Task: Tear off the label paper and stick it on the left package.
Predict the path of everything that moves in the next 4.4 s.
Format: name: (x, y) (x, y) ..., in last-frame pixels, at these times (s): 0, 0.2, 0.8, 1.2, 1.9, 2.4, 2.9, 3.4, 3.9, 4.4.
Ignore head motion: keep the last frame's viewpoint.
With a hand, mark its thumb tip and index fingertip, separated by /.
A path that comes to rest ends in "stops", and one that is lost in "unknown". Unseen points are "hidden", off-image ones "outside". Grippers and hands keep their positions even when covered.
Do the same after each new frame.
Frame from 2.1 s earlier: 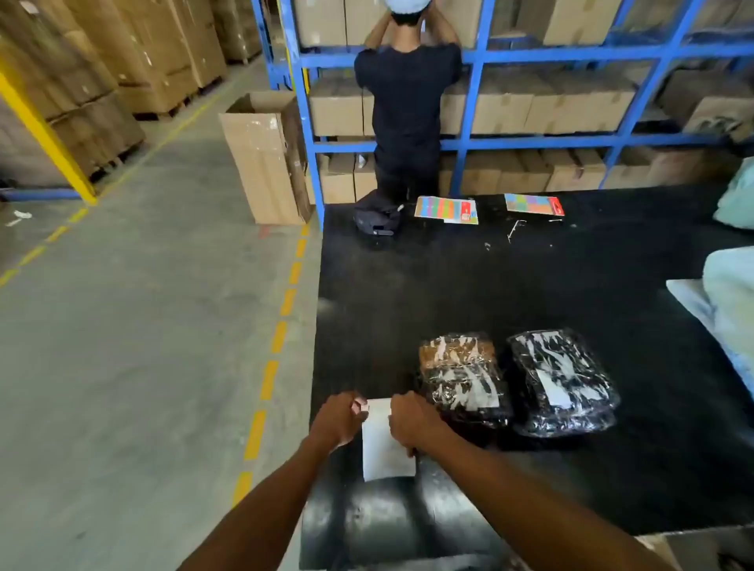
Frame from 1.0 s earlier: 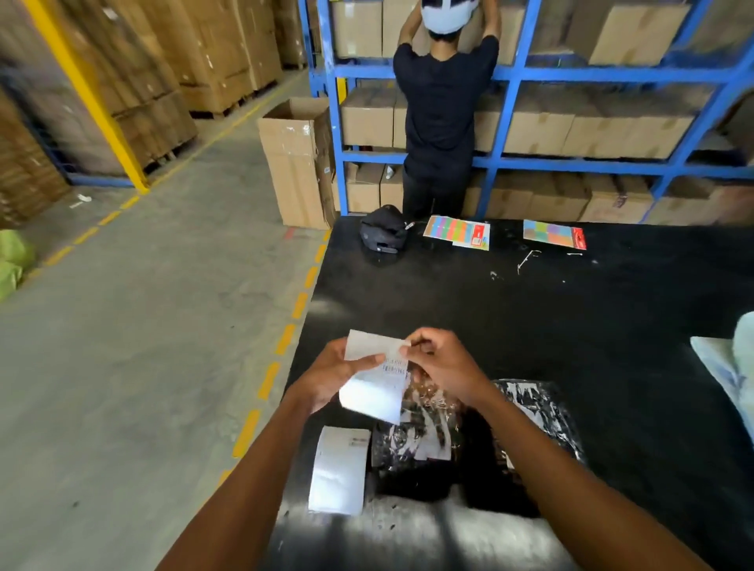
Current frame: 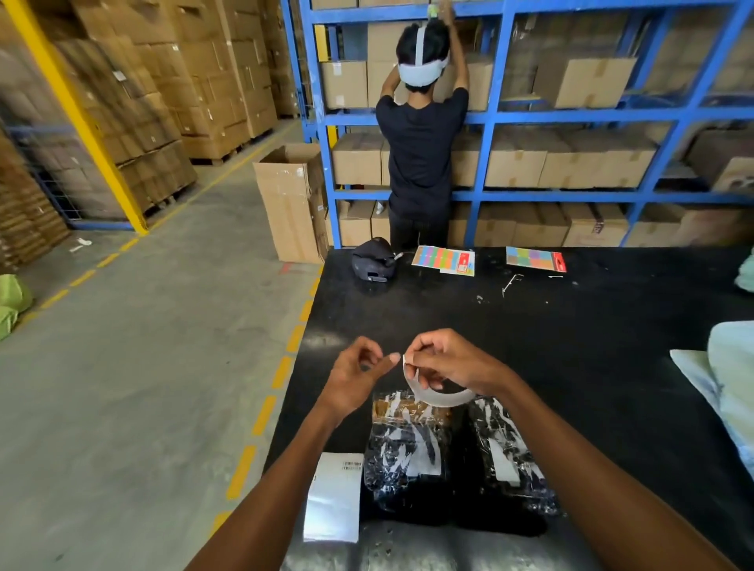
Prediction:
white shipping label: (434, 396) (432, 408) (435, 373) (425, 378) (412, 422) (411, 427) (410, 427) (407, 428) stops
left hand: (398, 359)/(383, 364) (408, 353)/(405, 379) (407, 367)/(413, 378) (422, 365)/(426, 374) (391, 414)/(388, 408) (386, 418)/(385, 417) (386, 417)/(381, 418) (385, 419)/(380, 421) (380, 442)/(375, 453) (382, 526)/(381, 539)
right hand: (405, 358)/(408, 367) (402, 360)/(406, 369) (437, 358)/(433, 361) (412, 416)/(422, 393) (428, 424)/(430, 430) (429, 423)/(432, 435) (432, 424)/(439, 432) (413, 391)/(421, 384) (393, 421)/(401, 388) (386, 437)/(402, 391)

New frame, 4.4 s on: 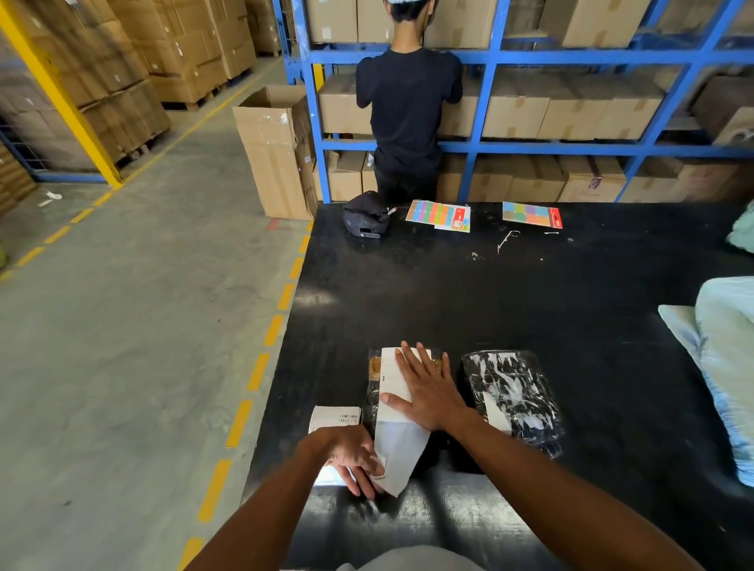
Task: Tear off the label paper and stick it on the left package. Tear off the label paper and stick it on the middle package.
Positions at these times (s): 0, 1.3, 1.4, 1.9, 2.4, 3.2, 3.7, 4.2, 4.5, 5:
white shipping label: (402, 387) (406, 357) (403, 340) (399, 320) stops
white shipping label: (332, 438) (332, 438) (332, 438) (332, 438) (332, 438) (332, 438) (327, 444) (352, 372) (369, 370) (377, 375)
brown and black plastic-wrapped package: (403, 394) (404, 366) (401, 350) (399, 325) stops
translucent label backing paper: (398, 457) (407, 490) stops
left hand: (380, 474)/(380, 485) (378, 347)/(378, 364) (375, 333)/(378, 348) (377, 312)/(375, 327) (379, 324)/(381, 315) (315, 456)/(317, 403) (321, 433)/(318, 415) (344, 370)/(336, 325) (378, 356)/(376, 333) (393, 362)/(388, 336)
right hand: (384, 392)/(399, 348) (402, 346)/(435, 316) (401, 331)/(431, 302) (397, 320)/(426, 293) (401, 330)/(426, 304) (331, 463)/(339, 401) (333, 431)/(337, 419) (378, 355)/(381, 346) (411, 345)/(413, 346) (423, 348)/(427, 355)

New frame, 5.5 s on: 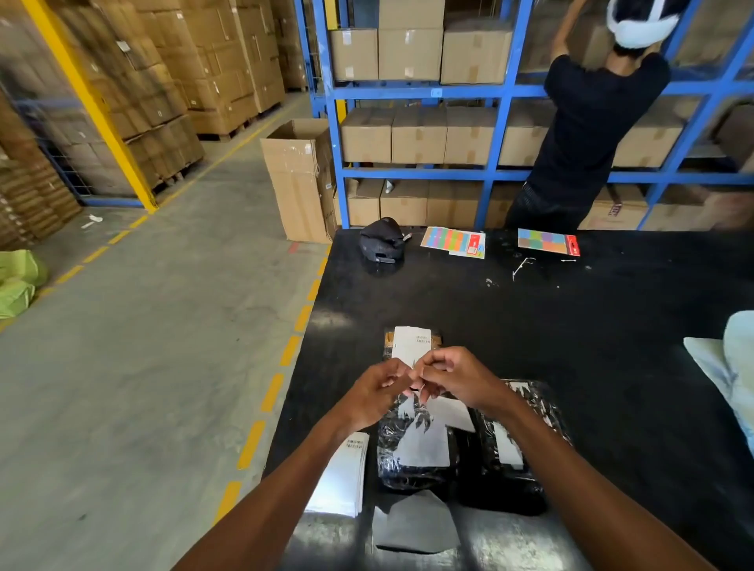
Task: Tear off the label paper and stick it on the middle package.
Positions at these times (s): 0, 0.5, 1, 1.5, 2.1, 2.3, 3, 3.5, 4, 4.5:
white shipping label: (442, 409) (448, 416) (444, 412) (447, 411) (442, 382) (431, 385) (416, 419) (414, 438) stops
left hand: (413, 372)/(414, 387) (422, 377)/(422, 390) (414, 374)/(419, 387) (420, 372)/(423, 385) (408, 363)/(412, 377) (419, 365)/(425, 373) (399, 406)/(398, 405) (397, 421)/(385, 434) stops
right hand: (413, 371)/(414, 378) (424, 376)/(423, 385) (420, 375)/(421, 384) (425, 373)/(425, 383) (433, 378)/(428, 359) (411, 411)/(427, 370) (424, 414)/(417, 409) (433, 433)/(440, 445) (437, 423)/(448, 438) (437, 421)/(442, 434)

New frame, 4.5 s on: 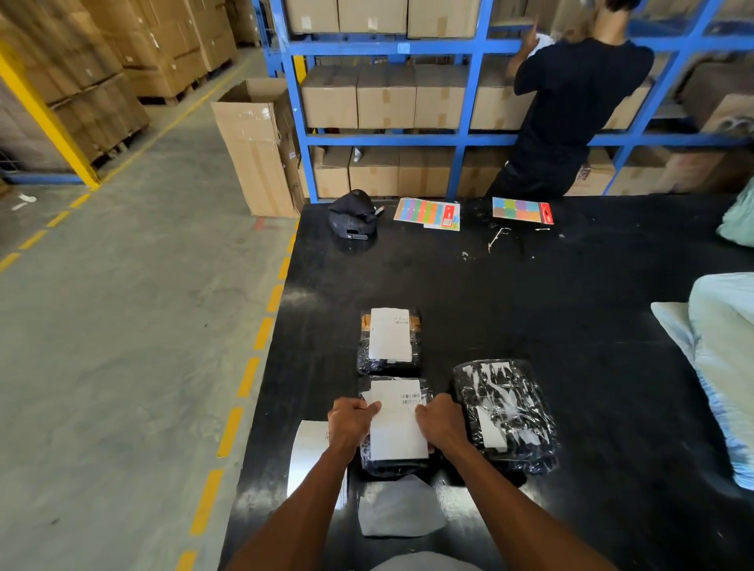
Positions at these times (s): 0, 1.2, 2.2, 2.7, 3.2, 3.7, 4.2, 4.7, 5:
white shipping label: (397, 419) (396, 419) (393, 420) (396, 421) (396, 420) (397, 378) (389, 321) stops
black plastic-wrapped package: (397, 425) (397, 425) (397, 425) (397, 425) (396, 425) (397, 385) (390, 327) stops
translucent label backing paper: hidden hidden (403, 527) (402, 509) stops
left hand: (380, 404)/(368, 418) (373, 427)/(367, 445) (372, 526)/(358, 528) (370, 478)/(361, 484) (376, 400)/(369, 418) (369, 359)/(362, 371) (363, 311)/(360, 326) (370, 318)/(363, 319) (359, 329)/(355, 319)
right hand: (419, 409)/(425, 421) (390, 422)/(394, 387) (383, 453)/(394, 388) (399, 425)/(416, 378) (403, 404)/(432, 387) (405, 359)/(426, 370) (399, 314)/(416, 307) (398, 317)/(416, 307) (404, 314)/(427, 302)

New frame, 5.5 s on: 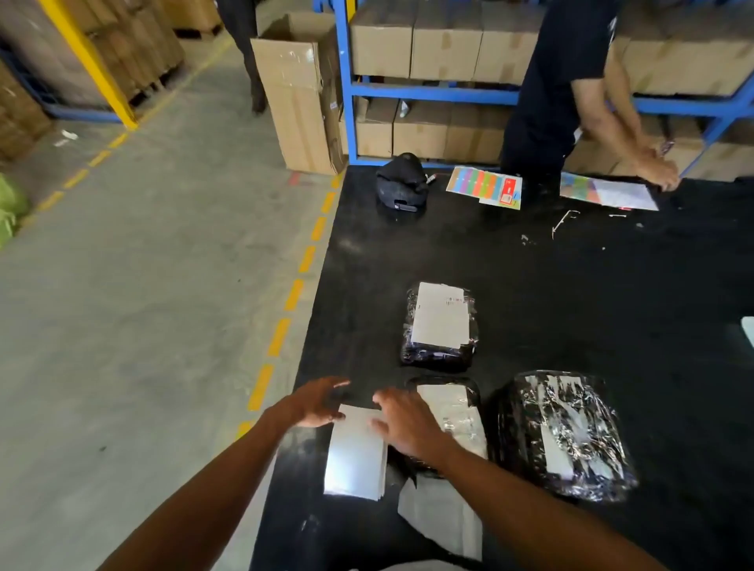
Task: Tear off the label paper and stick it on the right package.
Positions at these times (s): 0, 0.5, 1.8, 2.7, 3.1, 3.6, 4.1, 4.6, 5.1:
white shipping label: (357, 452) (357, 452) (412, 418) (390, 424) (385, 423) (361, 454) (351, 462) (408, 442) (423, 433)
left hand: (342, 418)/(346, 379) (343, 461)/(345, 414) (415, 408)/(408, 378) (395, 405)/(385, 390) (390, 398)/(385, 384) (352, 428)/(347, 421) (364, 425)/(354, 435) (385, 401)/(391, 424) (423, 397)/(424, 417)
right hand: (370, 415)/(376, 397) (359, 481)/(374, 425) (457, 399)/(457, 402) (449, 402)/(451, 411) (440, 399)/(440, 407) (406, 425)/(404, 435) (385, 430)/(385, 436) (384, 408)/(381, 415) (417, 406)/(419, 412)

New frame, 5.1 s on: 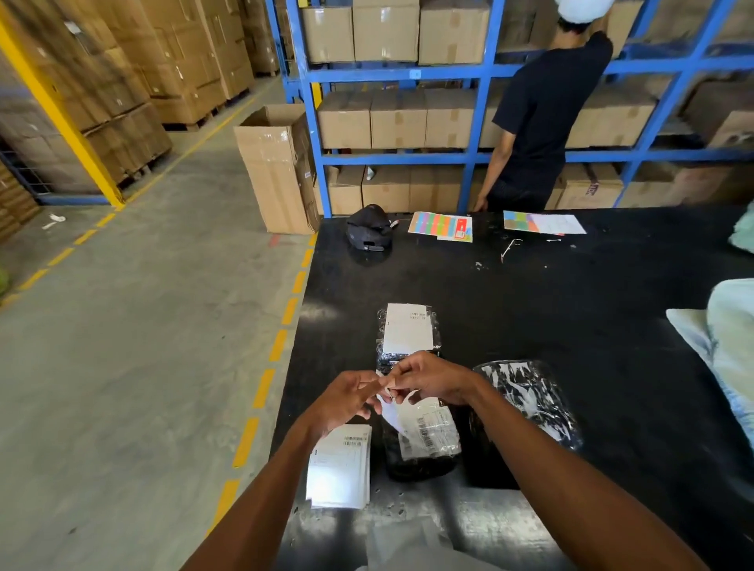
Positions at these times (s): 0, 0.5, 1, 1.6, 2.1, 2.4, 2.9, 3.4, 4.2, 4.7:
white shipping label: (394, 410) (408, 409) (408, 407) (403, 394) (406, 389) (413, 399) (422, 401) (423, 419) stops
left hand: (390, 376)/(393, 396) (398, 389)/(404, 408) (405, 384)/(409, 403) (393, 381)/(401, 396) (388, 388)/(393, 403) (397, 377)/(402, 389) (406, 374)/(389, 360) (406, 422)/(401, 420) (403, 422)/(395, 419) (403, 421)/(389, 419)
right hand: (387, 386)/(388, 391) (404, 396)/(404, 399) (407, 395)/(406, 399) (406, 388)/(405, 393) (420, 377)/(414, 380) (406, 424)/(408, 387) (424, 407)/(415, 402) (442, 412)/(450, 419) (441, 405)/(443, 410) (412, 418)/(407, 384)

